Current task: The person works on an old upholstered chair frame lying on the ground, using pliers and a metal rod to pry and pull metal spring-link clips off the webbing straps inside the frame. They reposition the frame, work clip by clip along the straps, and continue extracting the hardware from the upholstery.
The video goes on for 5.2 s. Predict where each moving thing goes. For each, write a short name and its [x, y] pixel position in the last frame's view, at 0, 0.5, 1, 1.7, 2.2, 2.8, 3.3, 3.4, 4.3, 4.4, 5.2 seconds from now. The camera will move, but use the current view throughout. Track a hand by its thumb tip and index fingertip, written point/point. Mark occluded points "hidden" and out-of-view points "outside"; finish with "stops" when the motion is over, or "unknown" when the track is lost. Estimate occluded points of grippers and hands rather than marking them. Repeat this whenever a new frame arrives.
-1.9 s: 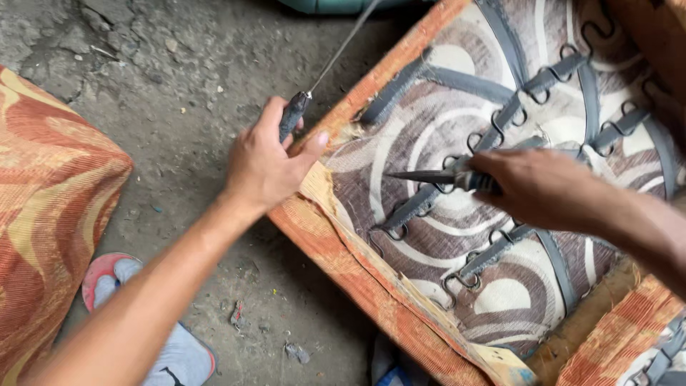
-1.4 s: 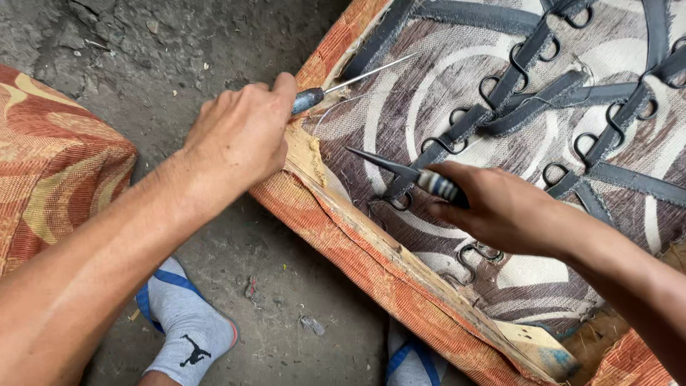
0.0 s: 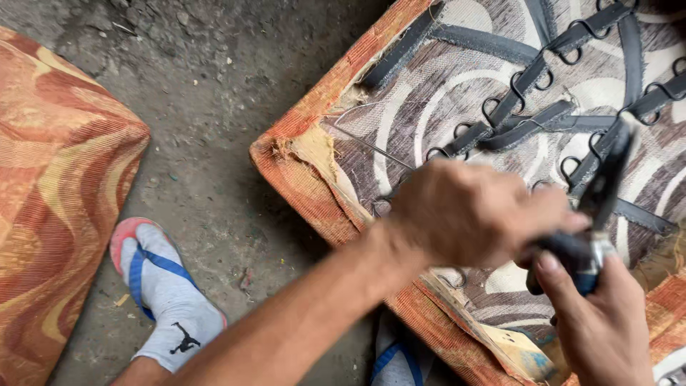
long metal rod tool with dark handle: [456, 191] [432, 196] [423, 201] [408, 187] [404, 184] [410, 184] [184, 82] [176, 58] [396, 175] [408, 168] [216, 45]
needle-nose pliers with blue handles: [592, 231] [588, 280] [566, 301] [561, 344] [585, 352] [496, 278] [552, 264] [531, 258] [561, 287] [659, 327] [533, 229]
left hand: [565, 231]/[514, 214] [538, 245]/[484, 217] [539, 236]/[482, 222] [500, 217]/[458, 213] [491, 212]/[457, 201] [480, 196]/[438, 193] [64, 3]/[118, 62] outside/[138, 50] [471, 163]/[427, 180] [489, 163]/[441, 182] outside
right hand: [543, 262]/[547, 253] [530, 286]/[548, 239] [504, 311]/[508, 281] [478, 314]/[543, 292] [506, 312]/[580, 291] [476, 285]/[566, 262] [504, 287]/[587, 248] [491, 288]/[563, 244] [507, 304]/[593, 258] [513, 296]/[579, 261] [494, 261]/[565, 195]

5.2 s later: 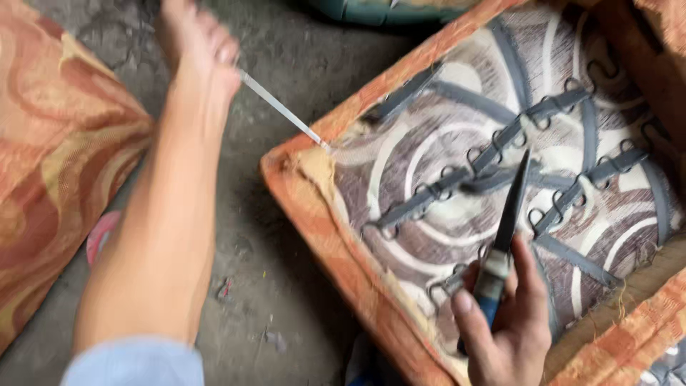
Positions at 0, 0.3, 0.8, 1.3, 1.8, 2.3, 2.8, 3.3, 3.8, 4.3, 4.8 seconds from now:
long metal rod tool with dark handle: [236, 70] [235, 65] [265, 106] [276, 80] [258, 101] [388, 80] [119, 203] outside outside outside outside
needle-nose pliers with blue handles: [495, 268] [479, 254] [468, 256] [467, 248] [481, 238] [458, 225] [450, 213] [443, 214] [441, 215] stops
left hand: outside/[202, 14] outside/[215, 56] [318, 85]/[301, 137] [300, 28]/[315, 76] [210, 38]/[222, 76] [436, 61]/[430, 20] [183, 247]/[190, 241] [57, 280]/[66, 250] [42, 254]/[38, 229] [32, 255]/[28, 236] [16, 228]/[7, 210]
right hand: [461, 293]/[523, 241] [452, 285]/[505, 233] [440, 285]/[489, 237] [441, 279]/[485, 224] [459, 264]/[510, 217] [437, 254]/[482, 210] [430, 245]/[471, 197] [427, 243]/[464, 195] [426, 246]/[464, 200] [424, 248]/[461, 202] [421, 251]/[459, 201]

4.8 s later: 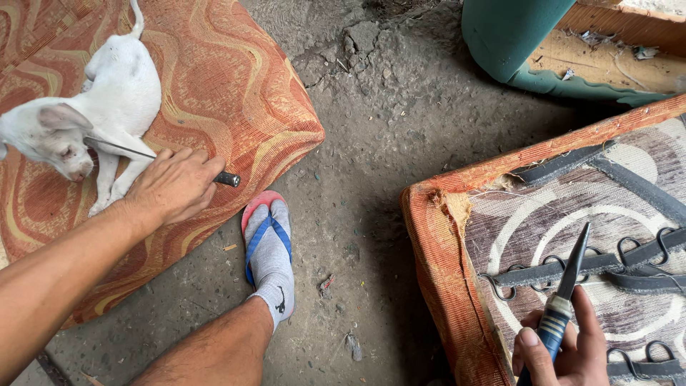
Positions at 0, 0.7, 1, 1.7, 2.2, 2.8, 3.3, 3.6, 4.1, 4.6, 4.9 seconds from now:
long metal rod tool with dark handle: [163, 161] [161, 158] [160, 153] [97, 135] [109, 109] [91, 79] [92, 74] [206, 91] outside [598, 69] [500, 109]
needle-nose pliers with blue handles: [558, 307] [558, 308] [555, 308] [555, 306] [547, 308] [550, 309] [549, 310] [549, 313] [605, 346] [515, 343] [479, 301]
orange upholstered chair frame: [595, 273] [595, 273] [595, 273] [595, 273] [595, 273] [595, 273] [595, 273] [595, 273] [595, 273] [595, 273] [669, 275]
white puppy: [107, 109] [107, 109] [107, 109] [108, 96] [108, 82] [96, 73] [75, 56] [79, 67] hidden hidden hidden
left hand: [210, 187]/[210, 173] [210, 175]/[207, 159] [207, 161]/[203, 149] [143, 155]/[148, 151] [134, 132]/[140, 124] [113, 100]/[117, 92] [113, 93]/[121, 73] [251, 112]/[256, 94] [539, 85]/[535, 64] [682, 114]/[648, 79] [516, 121]/[509, 108]
right hand: [529, 333]/[590, 298] [528, 333]/[589, 301] [525, 332]/[584, 300] [526, 327]/[578, 299] [518, 326]/[570, 295] [521, 327]/[576, 297] [519, 326]/[576, 297] [518, 337]/[578, 304] [574, 371]/[586, 322] outside/[502, 329] [487, 361]/[459, 303]

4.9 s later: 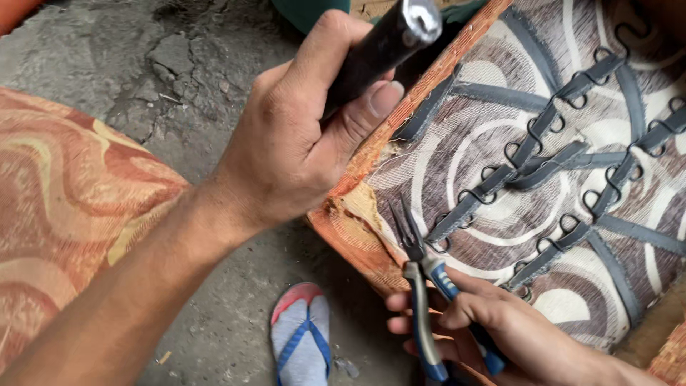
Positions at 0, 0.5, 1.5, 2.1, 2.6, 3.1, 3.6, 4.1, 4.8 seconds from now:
long metal rod tool with dark handle: [332, 102] [347, 115] [337, 134] [324, 128] [260, 65] [306, 125] [276, 200] [279, 194] [370, 90]
needle-nose pliers with blue handles: [423, 268] [366, 248] [333, 235] [451, 209] [456, 220] [340, 256] [387, 342] [397, 338] [535, 229]
orange upholstered chair frame: [552, 177] [529, 175] [542, 176] [537, 174] [528, 169] [552, 186] [546, 193] [552, 186] [552, 186]
left hand: [354, 110]/[342, 93] [387, 114]/[383, 103] [388, 128]/[386, 111] [367, 123]/[378, 113] [290, 28]/[313, 60] [375, 121]/[353, 119] [352, 230]/[348, 222] [321, 217]/[322, 208] [414, 99]/[406, 97]
right hand: [454, 324]/[408, 278] [377, 294]/[323, 277] [324, 239]/[299, 243] [455, 222]/[461, 209] [467, 256]/[466, 247] [314, 305]/[323, 252] outside/[376, 329] outside/[385, 335] [492, 280]/[560, 207]

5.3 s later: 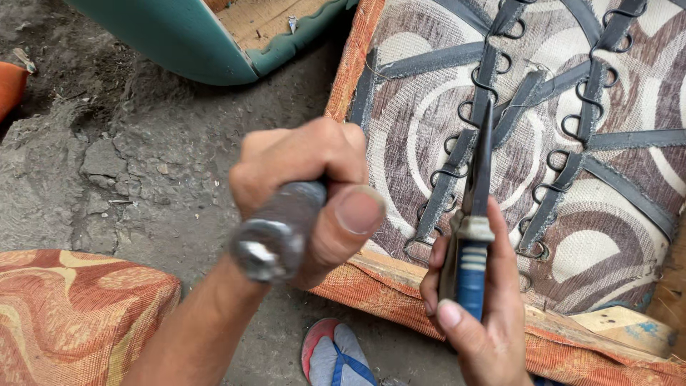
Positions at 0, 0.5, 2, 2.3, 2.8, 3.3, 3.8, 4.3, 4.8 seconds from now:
long metal rod tool with dark handle: [305, 195] [428, 245] [420, 191] [275, 113] [167, 125] [287, 188] [416, 217] [440, 187] [455, 189]
needle-nose pliers with blue handles: [473, 231] [584, 339] outside [622, 269] [673, 281] [590, 261] [602, 276] outside outside
left hand: [377, 200]/[347, 201] [492, 278]/[450, 271] [470, 165]/[435, 173] [310, 97]/[311, 132] [90, 50]/[147, 99] [340, 158]/[322, 160] [486, 246]/[439, 241] [523, 195]/[479, 197] [540, 194]/[495, 200]
right hand: [440, 301]/[496, 202] [657, 350]/[520, 290] [555, 327]/[648, 297] [535, 333]/[681, 274] [554, 320]/outside [509, 312]/[642, 240] [516, 325]/[662, 261] [548, 330]/[645, 293] outside

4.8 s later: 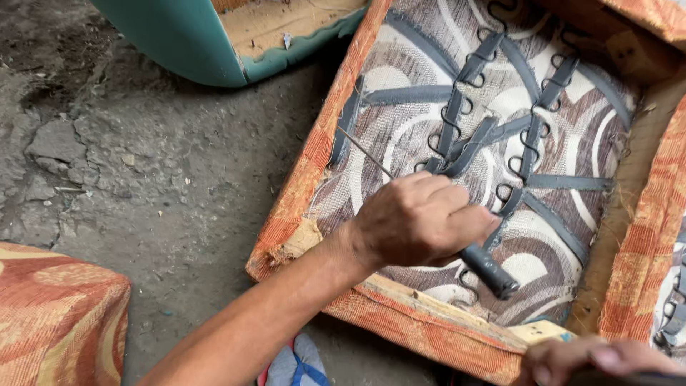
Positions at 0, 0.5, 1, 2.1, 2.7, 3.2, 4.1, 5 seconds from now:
long metal rod tool with dark handle: [424, 209] [419, 204] [426, 198] [235, 64] [215, 60] [408, 197] [426, 182] [433, 173]
needle-nose pliers with blue handles: [611, 380] [619, 364] hidden [556, 270] [567, 271] [561, 297] [557, 310] [589, 385]
left hand: [492, 219]/[456, 221] [490, 217]/[462, 215] [491, 203]/[455, 210] [310, 26]/[311, 72] outside/[202, 47] [464, 207]/[437, 202] [498, 203]/[470, 194] [490, 178]/[463, 184]
right hand: [635, 377]/[606, 360] [514, 366]/[549, 333] outside/[582, 354] [488, 306]/[592, 266] [500, 293]/[616, 248] [483, 325]/[608, 297] [477, 338]/[606, 311] [528, 334]/[582, 318]

